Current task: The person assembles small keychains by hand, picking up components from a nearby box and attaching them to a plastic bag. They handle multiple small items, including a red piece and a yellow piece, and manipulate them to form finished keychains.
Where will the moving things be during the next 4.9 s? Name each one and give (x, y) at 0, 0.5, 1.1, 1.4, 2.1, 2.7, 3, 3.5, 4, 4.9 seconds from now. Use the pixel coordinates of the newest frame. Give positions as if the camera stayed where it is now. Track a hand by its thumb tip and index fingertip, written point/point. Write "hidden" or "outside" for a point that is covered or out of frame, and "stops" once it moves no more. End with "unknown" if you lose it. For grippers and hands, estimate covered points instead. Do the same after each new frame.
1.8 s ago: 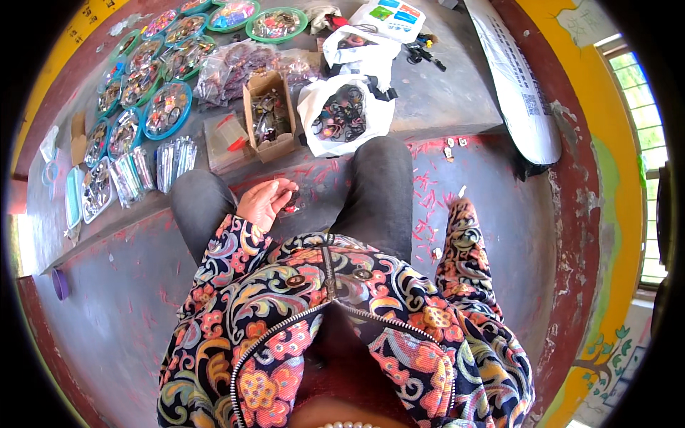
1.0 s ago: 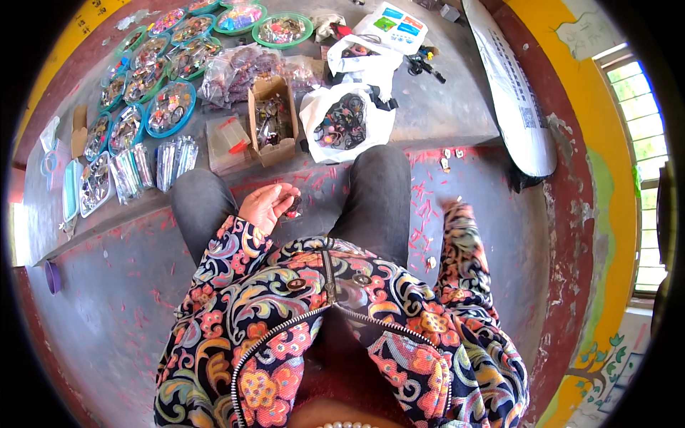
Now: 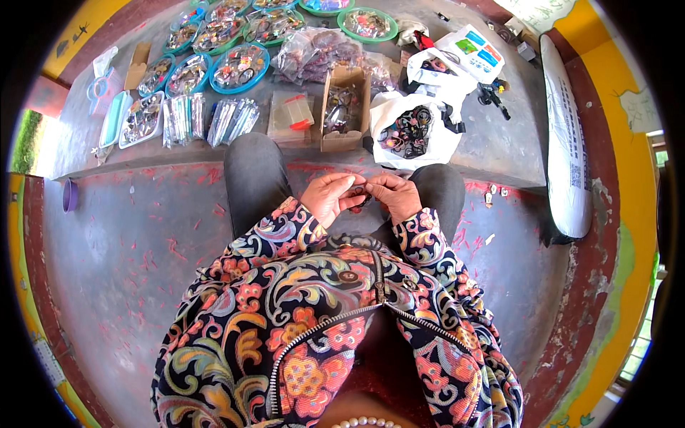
small clear bag with black-corded trinket: (359, 198) (358, 201) (358, 204) (360, 204) (354, 198) (356, 198) (356, 197) (357, 199) (354, 202) (355, 185)
left hand: (347, 178)/(358, 178) (352, 184)/(359, 185) (349, 184)/(359, 179) (346, 177)/(358, 178) (347, 178)/(351, 181) (353, 183)/(358, 187) (350, 179)/(357, 184) (357, 189)/(358, 188) (351, 188)/(353, 190) (338, 174)/(339, 176)

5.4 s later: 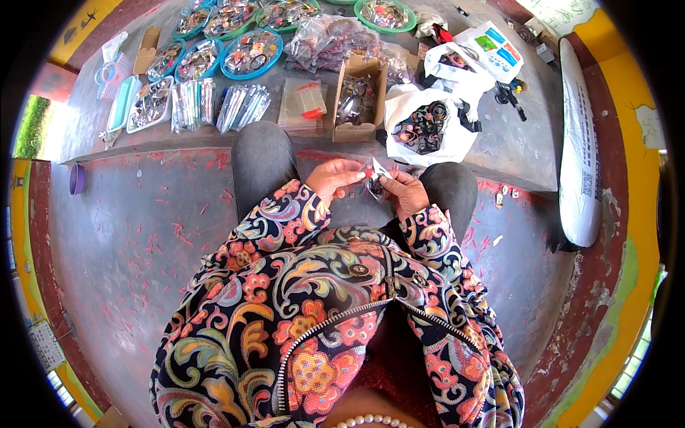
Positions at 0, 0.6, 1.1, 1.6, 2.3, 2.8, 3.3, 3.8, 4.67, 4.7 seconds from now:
small clear bag with black-corded trinket: (375, 180) (365, 187) (369, 193) (370, 191) (368, 189) (368, 191) stops
left hand: (361, 174)/(361, 170) (361, 177)/(361, 175) (365, 184)/(369, 183) (365, 188)/(371, 185) (360, 174)/(368, 175) (366, 183)/(371, 181) (363, 184)/(367, 183) (367, 187)/(369, 186) stops

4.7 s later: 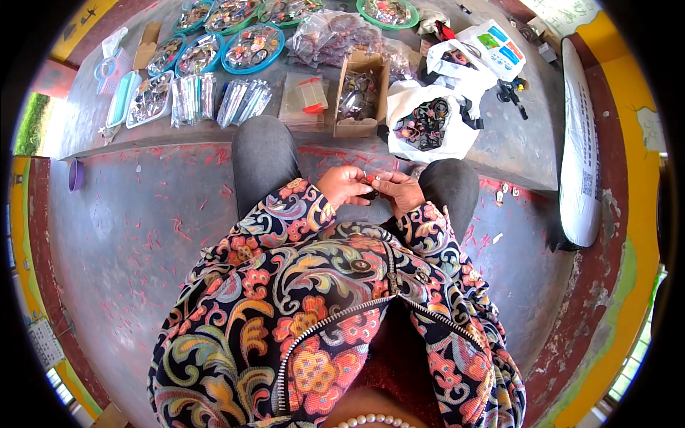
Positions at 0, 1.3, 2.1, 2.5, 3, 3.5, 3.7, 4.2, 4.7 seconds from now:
small clear bag with black-corded trinket: (369, 192) (370, 195) (370, 198) (368, 191) (368, 184) (370, 176) (367, 176) (370, 183) (369, 182)
left hand: (368, 186)/(371, 183) (369, 188)/(370, 187) (372, 190)/(373, 188) (369, 182)/(372, 183) (365, 174)/(366, 174) stops
right hand: (375, 183)/(374, 178) (375, 180)/(373, 179) (373, 179)/(372, 180) (382, 170)/(376, 176) (382, 172)/(376, 176) (371, 182)/(370, 184) (369, 184)/(370, 185) (376, 179)/(377, 179) (375, 179)/(376, 178)

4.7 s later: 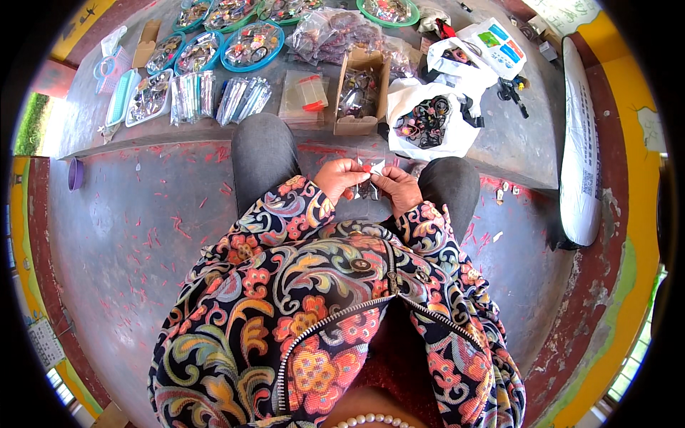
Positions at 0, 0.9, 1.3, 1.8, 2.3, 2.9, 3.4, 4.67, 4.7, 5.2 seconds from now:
small clear bag with black-corded trinket: (369, 180) (368, 182) (370, 187) (371, 183) (371, 189) (368, 191) (363, 181) (369, 174) (375, 174) (369, 166)
left hand: (366, 175)/(367, 174) (367, 179)/(365, 180) (369, 183)/(366, 186) (370, 181)/(367, 184) (369, 186)/(367, 186) (372, 187)/(373, 190) (364, 176)/(368, 178) (357, 159)/(365, 177) (353, 154)/(363, 174) (360, 163)/(363, 165)
right hand: (375, 176)/(376, 176) (380, 171)/(378, 175) (387, 168)/(381, 172) (393, 166)/(387, 167) (389, 170)/(388, 169) (385, 170)/(383, 171) (383, 169)/(376, 171) (385, 175)/(382, 167) (384, 175)/(381, 168) (375, 176)/(372, 178)

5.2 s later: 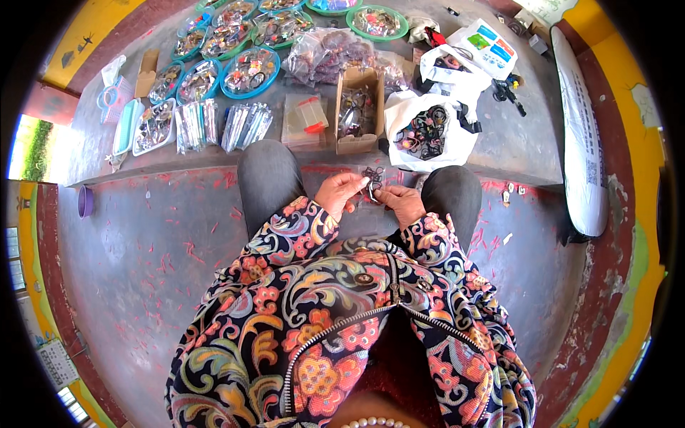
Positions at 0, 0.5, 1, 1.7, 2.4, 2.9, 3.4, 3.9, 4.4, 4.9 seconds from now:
small clear bag with black-corded trinket: (371, 182) (380, 190) (386, 186) (390, 116) (359, 100) hidden hidden hidden hidden hidden
left hand: (362, 180)/(365, 182) (369, 193)/(372, 192) (366, 193)/(372, 192) (362, 190)/(369, 192) (371, 201)/(378, 203) (345, 171)/(352, 174) (302, 138)/(300, 142) (303, 134)/(297, 138) (302, 132)/(297, 134) (290, 115)/(289, 121)
right hand: (378, 192)/(375, 194) (388, 182)/(387, 181) (404, 174)/(400, 176) (403, 113)/(401, 110) (399, 96)/(394, 92) (386, 194)/(386, 195) (394, 203)/(398, 205) (389, 217)/(396, 216) (394, 217)/(396, 219) (406, 214)/(410, 217)

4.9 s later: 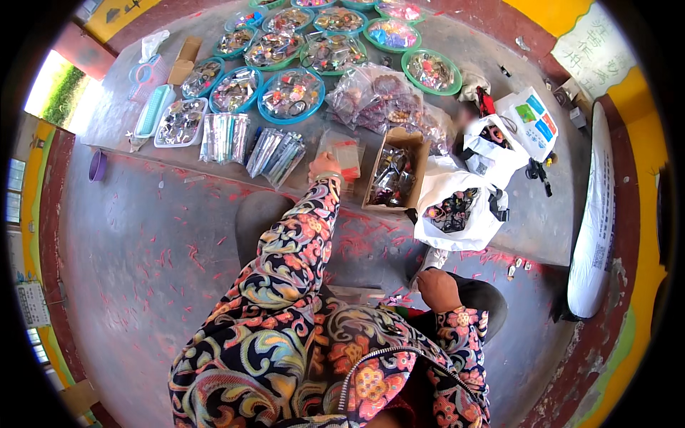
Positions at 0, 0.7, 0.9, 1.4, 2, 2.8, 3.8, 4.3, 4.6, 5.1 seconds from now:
empty clear bag with red strip: (342, 156) (412, 249) (429, 235) (405, 242) (408, 240) (407, 242) (405, 260) (402, 252) (402, 254) (396, 255)
left hand: (327, 153)/(325, 157) (409, 242)/(412, 250) (407, 227)/(409, 239) (400, 235)/(400, 236) (399, 238)/(401, 239) (404, 247)/(406, 245) (401, 251)/(407, 254) (398, 256)/(402, 251) (400, 259)/(406, 253) (398, 262)/(400, 254)
right hand: (422, 280)/(424, 282) (429, 258)/(430, 247) (432, 248)/(429, 245) (415, 250)/(410, 250) (413, 250)/(413, 253) (411, 251)/(413, 253) (417, 264)/(415, 256) (415, 257)/(412, 252) (414, 263)/(408, 262) (409, 264)/(400, 265)

